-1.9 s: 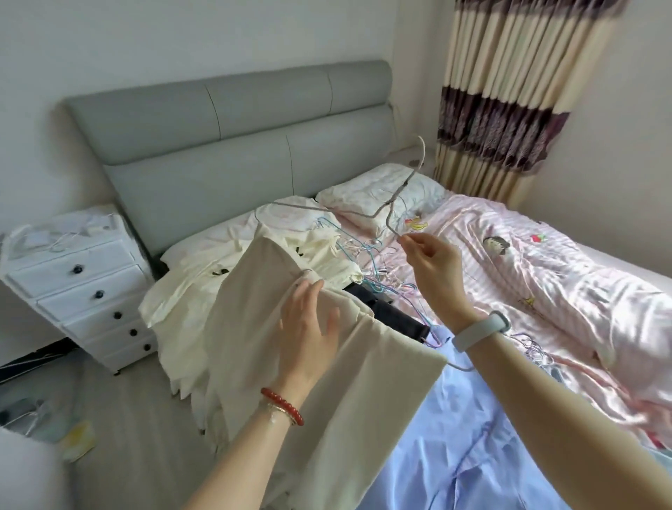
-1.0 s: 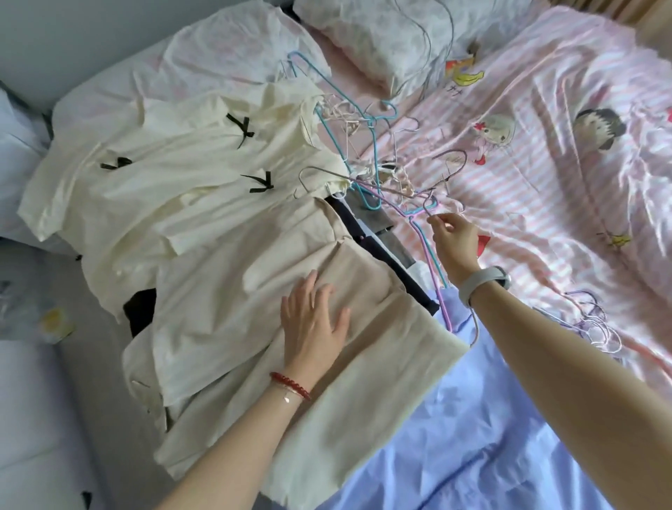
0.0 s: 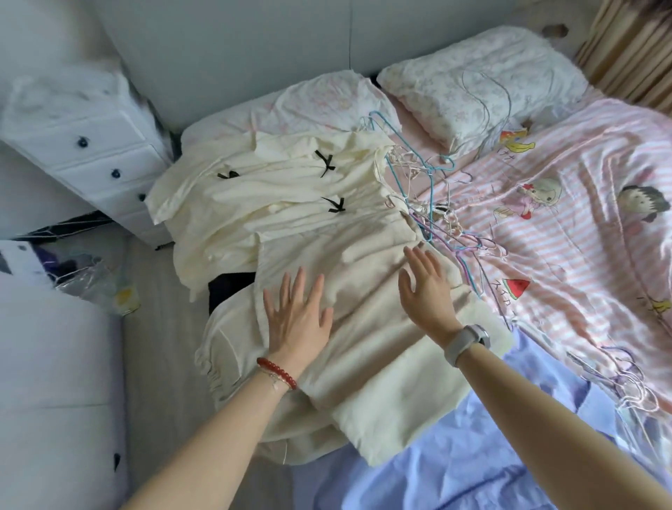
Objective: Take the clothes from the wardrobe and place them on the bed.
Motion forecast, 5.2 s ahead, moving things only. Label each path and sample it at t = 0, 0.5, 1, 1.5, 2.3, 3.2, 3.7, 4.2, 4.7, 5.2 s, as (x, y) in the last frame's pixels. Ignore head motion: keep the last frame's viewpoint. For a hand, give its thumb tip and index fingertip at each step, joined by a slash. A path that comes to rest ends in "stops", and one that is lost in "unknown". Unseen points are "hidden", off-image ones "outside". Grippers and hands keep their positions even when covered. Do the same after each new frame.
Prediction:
left hand: (328, 303)/(318, 268) outside unknown
right hand: (403, 272)/(408, 249) outside unknown

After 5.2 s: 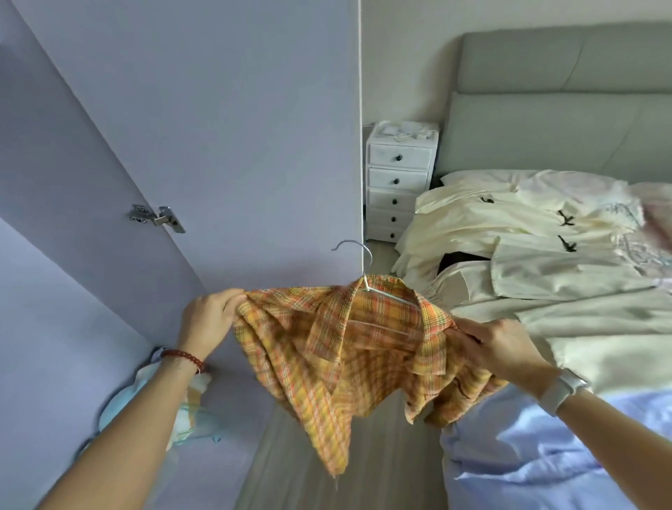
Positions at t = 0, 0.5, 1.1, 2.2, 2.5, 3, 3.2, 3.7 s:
orange plaid shirt on a hanger: (362, 363) (407, 358) (468, 374) outside outside outside outside hidden
left hand: (238, 294)/(239, 291) (369, 299)/(369, 283) (483, 306)/(483, 309) outside outside (596, 364)/(595, 348) (430, 342)/(430, 328) outside
right hand: (452, 315)/(451, 325) (487, 319)/(488, 334) (532, 352)/(534, 332) outside outside outside (520, 354)/(509, 339) (118, 413)/(104, 395)

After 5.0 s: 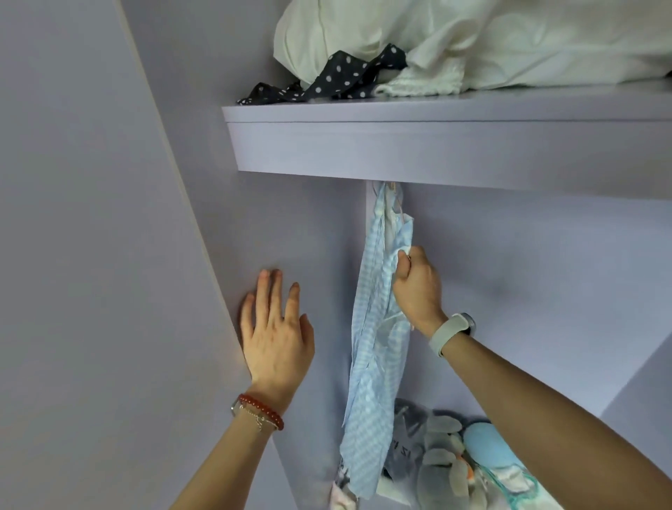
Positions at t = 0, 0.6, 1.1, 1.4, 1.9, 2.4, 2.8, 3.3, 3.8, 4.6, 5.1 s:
light blue gingham dress on a hanger: (378, 336) outside outside hidden hidden hidden hidden hidden hidden hidden hidden
left hand: (297, 323)/(288, 289) (503, 431)/(495, 403) outside unknown
right hand: (404, 251)/(401, 260) outside unknown

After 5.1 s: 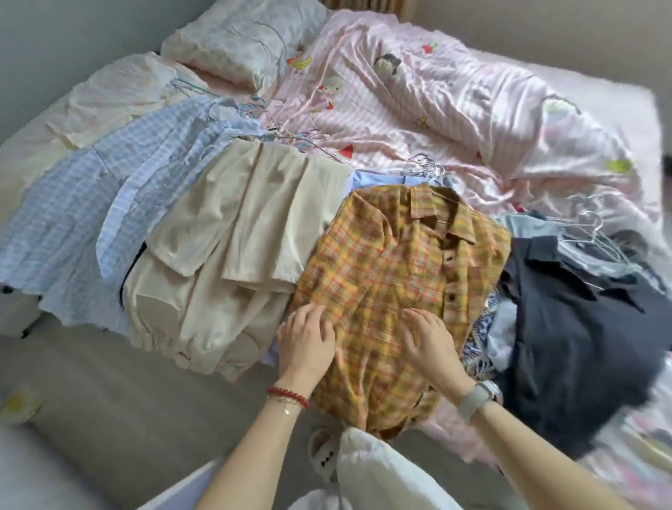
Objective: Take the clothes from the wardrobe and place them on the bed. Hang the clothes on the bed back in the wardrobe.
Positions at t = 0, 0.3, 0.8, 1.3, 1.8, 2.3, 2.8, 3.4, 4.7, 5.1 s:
black polo shirt on a hanger: (583, 336) (583, 336) (583, 336) (600, 339) (597, 358) outside outside hidden hidden hidden
left hand: (326, 320)/(322, 302) (474, 307)/(470, 291) (578, 278)/(571, 261) (581, 249)/(570, 243) (519, 287)/(506, 282) outside unknown
right hand: (403, 327)/(402, 309) (559, 352)/(555, 333) (670, 292)/(671, 279) (671, 290)/outside (610, 274)/(609, 267) (405, 479)/(380, 454) unknown

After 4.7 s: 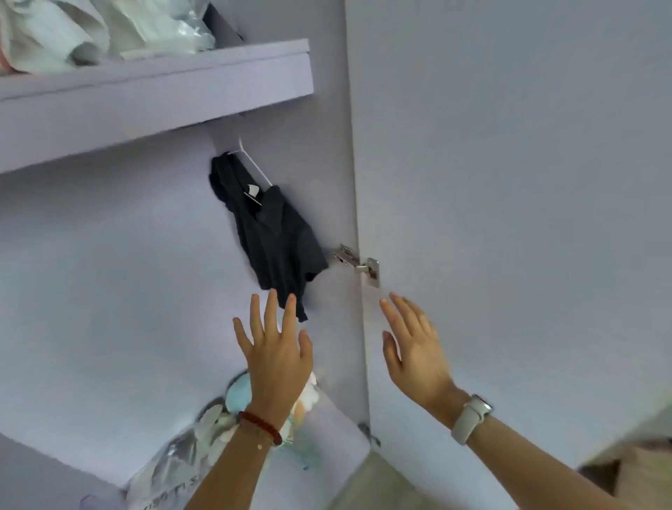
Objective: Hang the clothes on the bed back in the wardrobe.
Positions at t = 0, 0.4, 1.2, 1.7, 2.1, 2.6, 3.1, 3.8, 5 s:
grey printed T-shirt on a hanger: hidden hidden hidden hidden hidden hidden outside (351, 448) (274, 253)
left hand: (301, 333)/(290, 302) outside unknown
right hand: (388, 332)/(385, 306) outside unknown

